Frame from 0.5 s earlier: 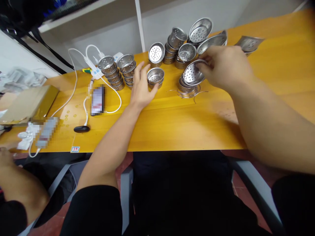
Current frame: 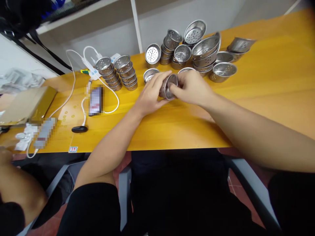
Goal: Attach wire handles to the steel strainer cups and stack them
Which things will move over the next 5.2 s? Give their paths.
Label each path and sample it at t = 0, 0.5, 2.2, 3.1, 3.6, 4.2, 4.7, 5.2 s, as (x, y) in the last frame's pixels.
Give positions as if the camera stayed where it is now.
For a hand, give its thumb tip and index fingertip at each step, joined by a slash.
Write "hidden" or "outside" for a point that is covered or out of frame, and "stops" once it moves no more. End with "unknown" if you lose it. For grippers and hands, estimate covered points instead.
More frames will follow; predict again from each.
short stack of steel strainer cups: (151, 76) (151, 76) (151, 76) (151, 76) (152, 88) (153, 88) stops
steel strainer cup: (169, 87) (167, 89) (152, 77) (151, 77) (150, 77) (151, 77) stops
left hand: (177, 100)/(172, 73) (176, 104)/(168, 80) (158, 91)/(149, 66) unknown
right hand: (166, 87)/(175, 90) (163, 88)/(157, 76) (166, 100)/(168, 96) (160, 100)/(158, 79) (158, 99)/(154, 72) (160, 98)/(153, 74) (168, 82)/(164, 69) (159, 97)/(153, 76)

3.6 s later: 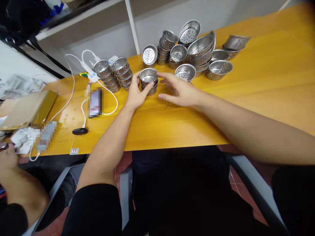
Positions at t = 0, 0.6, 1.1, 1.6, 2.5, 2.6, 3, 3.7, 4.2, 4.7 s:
short stack of steel strainer cups: (150, 88) (151, 88) (151, 85) (152, 86) (152, 86) (152, 82) (149, 80) (143, 76) stops
steel strainer cup: (148, 77) (149, 77) (150, 76) (150, 76) (151, 74) (150, 74) (148, 72) (145, 70) stops
steel strainer cup: (185, 73) (185, 73) (185, 73) (185, 73) (183, 75) (184, 73) (185, 71) (174, 67) (156, 86) (158, 86)
left hand: (153, 86)/(145, 73) (151, 87)/(145, 76) (152, 84)/(145, 73) (149, 84)/(145, 76) (153, 82)/(145, 82) (157, 88)/(152, 90) (157, 96)/(158, 91) (159, 95)/(158, 82) (166, 97)/(159, 77) (165, 96)/(163, 80)
right hand: (156, 99)/(151, 73) (158, 98)/(151, 75) (165, 82)/(160, 69) (157, 97)/(151, 77) (175, 76)/(173, 72) (174, 82)/(177, 77) (175, 82)/(184, 84) (169, 78)/(166, 74) (157, 100)/(159, 91) (158, 94)/(162, 91)

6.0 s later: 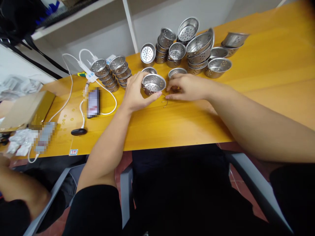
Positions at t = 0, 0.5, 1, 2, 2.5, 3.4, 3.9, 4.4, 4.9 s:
short stack of steel strainer cups: (142, 75) (142, 75) (151, 86) (155, 89) (152, 83) stops
steel strainer cup: (149, 71) (149, 71) (151, 80) (155, 81) (152, 74) stops
steel strainer cup: (154, 84) (146, 72) (148, 73) (156, 72) (150, 64) stops
steel strainer cup: (178, 73) (178, 73) hidden hidden (175, 76) (153, 77) (154, 78) (157, 79) (140, 68)
left hand: (162, 96)/(152, 77) (150, 85)/(139, 66) (154, 89)/(144, 68) (159, 88)/(153, 68) (145, 78)/(137, 70) (161, 94)/(152, 66) (160, 94)/(154, 67) (162, 95)/(157, 68) (147, 85)/(131, 57)
right hand: (164, 99)/(167, 94) (160, 95)/(163, 92) (155, 90)/(149, 67) (152, 86)/(146, 74) (170, 83)/(175, 80) (157, 95)/(150, 81) (161, 85)/(158, 84) (164, 92)/(164, 83) (166, 85)/(170, 81)

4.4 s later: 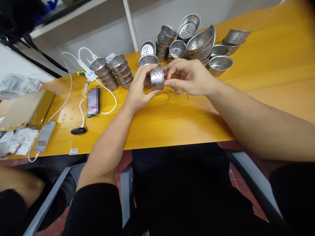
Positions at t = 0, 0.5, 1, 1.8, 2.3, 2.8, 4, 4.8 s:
short stack of steel strainer cups: (151, 82) (151, 82) (151, 82) (156, 86) (158, 86) (140, 71) stops
steel strainer cup: (152, 73) (152, 73) (152, 73) (156, 77) (157, 79) (138, 66) stops
steel strainer cup: (149, 61) (149, 61) (152, 65) (154, 69) (157, 74) (136, 62) stops
steel strainer cup: (157, 77) (140, 66) (145, 67) (164, 54) (160, 63) (134, 54) stops
left hand: (162, 93)/(157, 66) (147, 83)/(130, 56) (143, 85)/(136, 59) (158, 81)/(146, 62) (161, 84)/(154, 66) (151, 81)/(147, 80) (157, 87)/(157, 87) (153, 92)/(154, 87)
right hand: (164, 91)/(164, 82) (167, 84)/(170, 80) (160, 84)/(155, 62) (166, 68)/(161, 59) (159, 79)/(155, 62) (159, 87)/(159, 61) (156, 86)/(151, 75) (188, 64)/(198, 37)

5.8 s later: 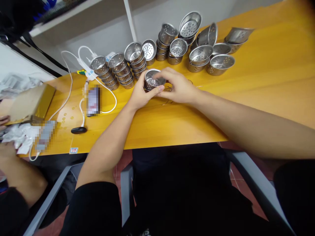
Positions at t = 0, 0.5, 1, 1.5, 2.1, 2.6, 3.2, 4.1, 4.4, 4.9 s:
steel strainer cup: (154, 79) (153, 83) (154, 83) (150, 83) (149, 80) (151, 81) (163, 73) (161, 80) stops
steel strainer cup: (151, 87) (147, 86) (148, 87) (144, 86) (143, 84) (145, 85) (150, 87) (152, 84) (153, 82) (154, 82)
left hand: (165, 85)/(157, 71) (164, 94)/(156, 73) (163, 97)/(159, 75) (157, 96)/(152, 72) (157, 93)/(148, 71) (157, 97)/(151, 72) (159, 100)/(151, 76) (158, 100)/(153, 75) (159, 98)/(156, 71) (160, 94)/(159, 71)
right hand: (149, 94)/(148, 81) (154, 95)/(152, 85) (154, 93)/(153, 85) (162, 83)/(165, 79) (171, 90)/(161, 90) (168, 88)/(164, 85) (164, 79)/(164, 78) (156, 97)/(149, 92) (155, 91)/(154, 87) (156, 89)/(157, 86)

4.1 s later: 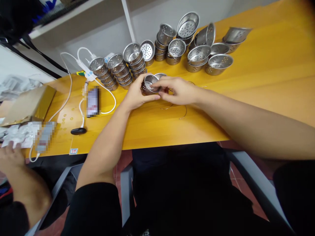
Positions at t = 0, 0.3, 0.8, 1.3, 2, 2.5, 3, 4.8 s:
steel strainer cup: (161, 78) (161, 78) (161, 78) (161, 78) (161, 78) (153, 90) (154, 90) (160, 85)
steel strainer cup: (150, 85) (151, 83) (153, 82) (147, 78) (149, 78) (152, 82) (153, 83) (159, 75)
left hand: (157, 100)/(152, 75) (158, 98)/(155, 72) (159, 94)/(158, 72) (155, 90)/(150, 67) (154, 91)/(146, 69) (157, 93)/(150, 73) (155, 94)/(151, 73) (155, 90)/(151, 79)
right hand: (155, 97)/(148, 92) (154, 91)/(153, 87) (155, 89)/(156, 86) (163, 79)/(163, 73) (159, 90)/(156, 79) (157, 89)/(154, 83) (157, 88)/(156, 86) (186, 70)/(187, 70)

